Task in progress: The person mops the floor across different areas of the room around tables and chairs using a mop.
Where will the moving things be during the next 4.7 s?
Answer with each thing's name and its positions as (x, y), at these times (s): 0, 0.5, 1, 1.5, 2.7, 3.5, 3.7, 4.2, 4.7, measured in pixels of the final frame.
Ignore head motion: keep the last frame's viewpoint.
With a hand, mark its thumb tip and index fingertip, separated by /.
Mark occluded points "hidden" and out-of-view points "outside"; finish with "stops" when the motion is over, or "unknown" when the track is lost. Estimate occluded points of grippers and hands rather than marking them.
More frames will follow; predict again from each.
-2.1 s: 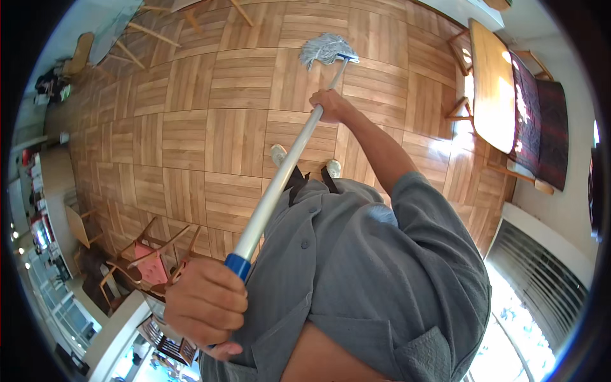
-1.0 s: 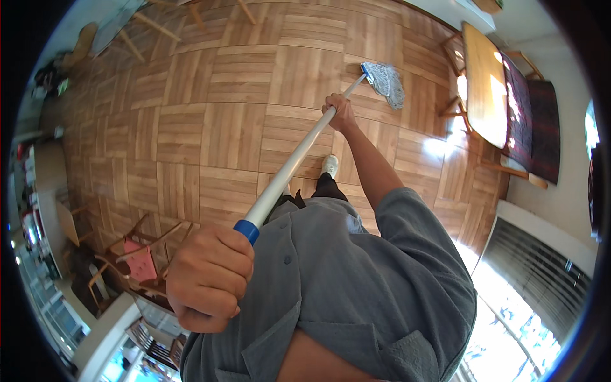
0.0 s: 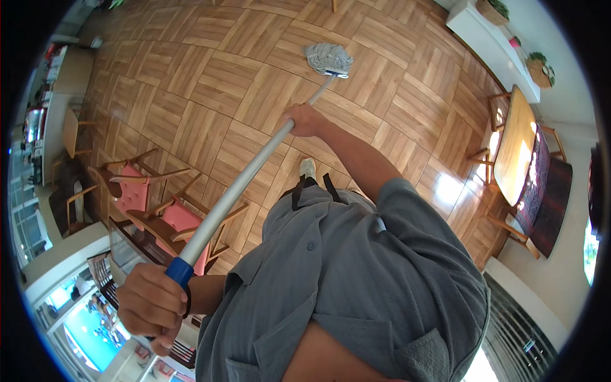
string mop with silver handle and blue grip: (284, 132) (407, 165) (440, 211) (381, 196) (277, 238) (415, 265) (412, 277) (358, 260) (241, 247)
left hand: (177, 344)/(167, 327) (343, 342)/(326, 329) (397, 316)/(392, 307) (289, 348)/(272, 340) outside (346, 376)/(338, 367) (344, 371)/(338, 365) outside/(250, 374) outside/(178, 373)
right hand: (288, 130)/(288, 124) (381, 146)/(384, 143) (418, 183)/(421, 185) (369, 162)/(373, 164) (275, 193)/(282, 189) (400, 225)/(402, 226) (403, 237)/(407, 241) (359, 210)/(364, 213) (260, 200)/(262, 196)

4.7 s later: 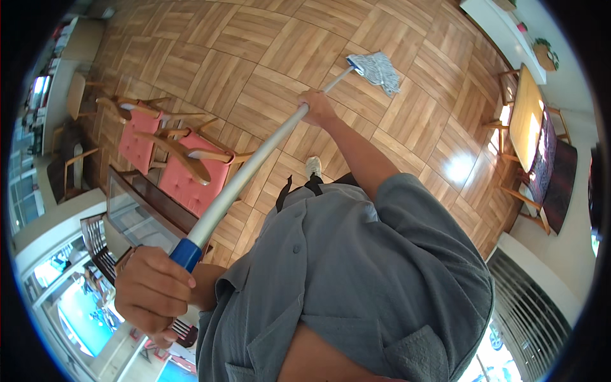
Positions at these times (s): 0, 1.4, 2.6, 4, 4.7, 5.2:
string mop with silver handle and blue grip: (297, 117) (426, 222) (279, 229) (380, 288) (370, 295) (263, 277)
left hand: (181, 338)/(165, 312) (340, 379)/(338, 360) outside/(202, 381) outside outside outside
right hand: (299, 112)/(303, 108) (398, 187)/(401, 184) (286, 172)/(291, 173) (366, 232)/(372, 227) (372, 239)/(376, 241) (279, 215)/(282, 214)

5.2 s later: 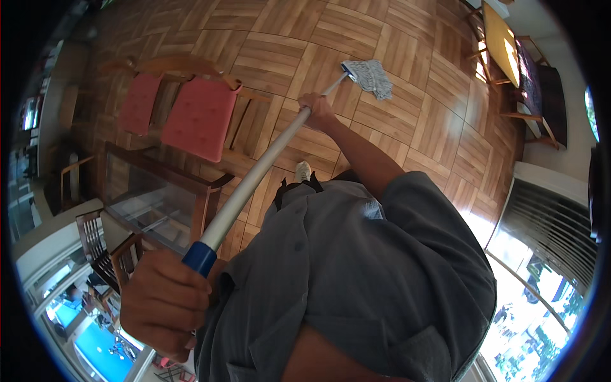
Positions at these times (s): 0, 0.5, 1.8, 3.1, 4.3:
string mop with silver handle and blue grip: (300, 119) (234, 157) (415, 225) (223, 246) (399, 281)
left hand: (204, 346)/(188, 328) outside (345, 360)/(340, 353) outside outside/(327, 381)
right hand: (299, 116)/(302, 111) (242, 142)/(249, 134) (394, 186)/(398, 187) (239, 199)/(242, 196) (390, 233)/(395, 233)

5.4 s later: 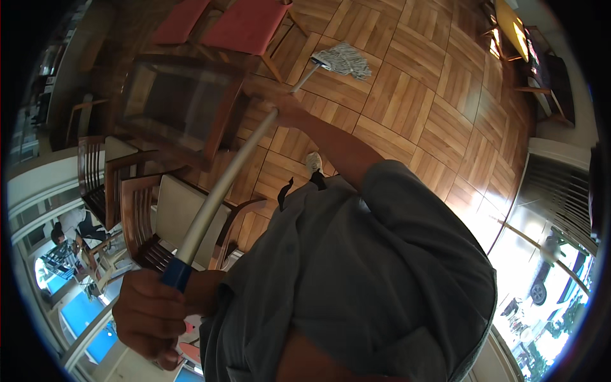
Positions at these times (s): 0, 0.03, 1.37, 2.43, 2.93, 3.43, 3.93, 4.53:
string mop with silver handle and blue grip: (268, 121) (264, 124) (438, 214) (254, 204) (242, 234) (327, 258) (384, 280) (314, 275)
left hand: (181, 362)/(170, 334) (183, 368)/(171, 340) (387, 363)/(379, 351) outside/(188, 370) outside outside outside/(295, 378) outside/(220, 378)
right hand: (273, 118)/(274, 113) (269, 121)/(270, 115) (410, 180)/(415, 177) (274, 162)/(276, 157) (258, 184)/(263, 179) (326, 205)/(325, 199) (384, 230)/(388, 230) (330, 216)/(333, 215)

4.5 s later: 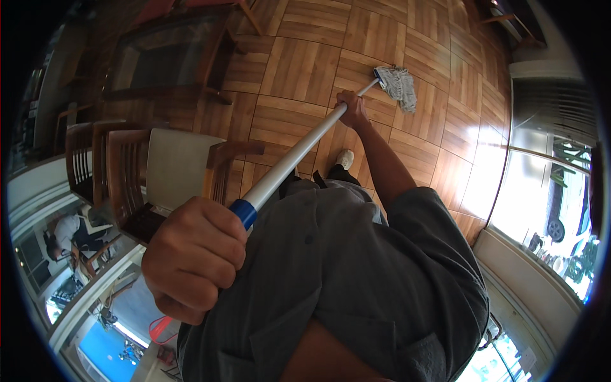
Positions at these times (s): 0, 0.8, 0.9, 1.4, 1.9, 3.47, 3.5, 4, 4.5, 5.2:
string mop with silver handle and blue grip: (336, 115) (216, 182) (230, 185) (333, 211) (358, 234) (361, 188) (373, 190) (478, 170) (491, 144) (497, 119)
left hand: (219, 302)/(196, 289) outside outside outside outside (503, 341)/(490, 339) (516, 328)/(503, 326) unknown
right hand: (335, 109)/(338, 105) (234, 151)/(230, 146) (242, 154)/(237, 148) (315, 174)/(314, 166) (349, 194)/(355, 190) (331, 160)/(328, 152) (337, 160)/(334, 152) (431, 163)/(427, 157) (484, 144)/(481, 144) (470, 116)/(462, 120)

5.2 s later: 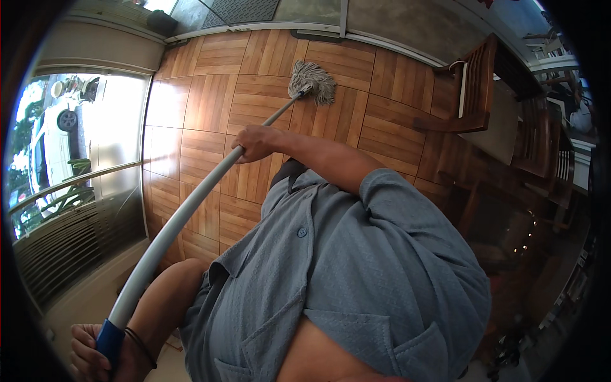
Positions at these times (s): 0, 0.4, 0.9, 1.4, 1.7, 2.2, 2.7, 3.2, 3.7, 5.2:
string mop with silver handle and blue grip: (233, 158) (327, 127) (410, 139) (322, 106) (237, 114) (186, 156) (254, 202) (339, 249) (419, 225) (489, 157)
right hand: (236, 162)/(242, 156) (319, 123)/(324, 121) (396, 121)/(405, 127) (330, 88)/(340, 95) (261, 94)/(271, 96) (217, 142)/(221, 142) (268, 167)/(272, 167) (331, 200)/(335, 199) (412, 180)/(415, 188) (466, 152)/(465, 159)

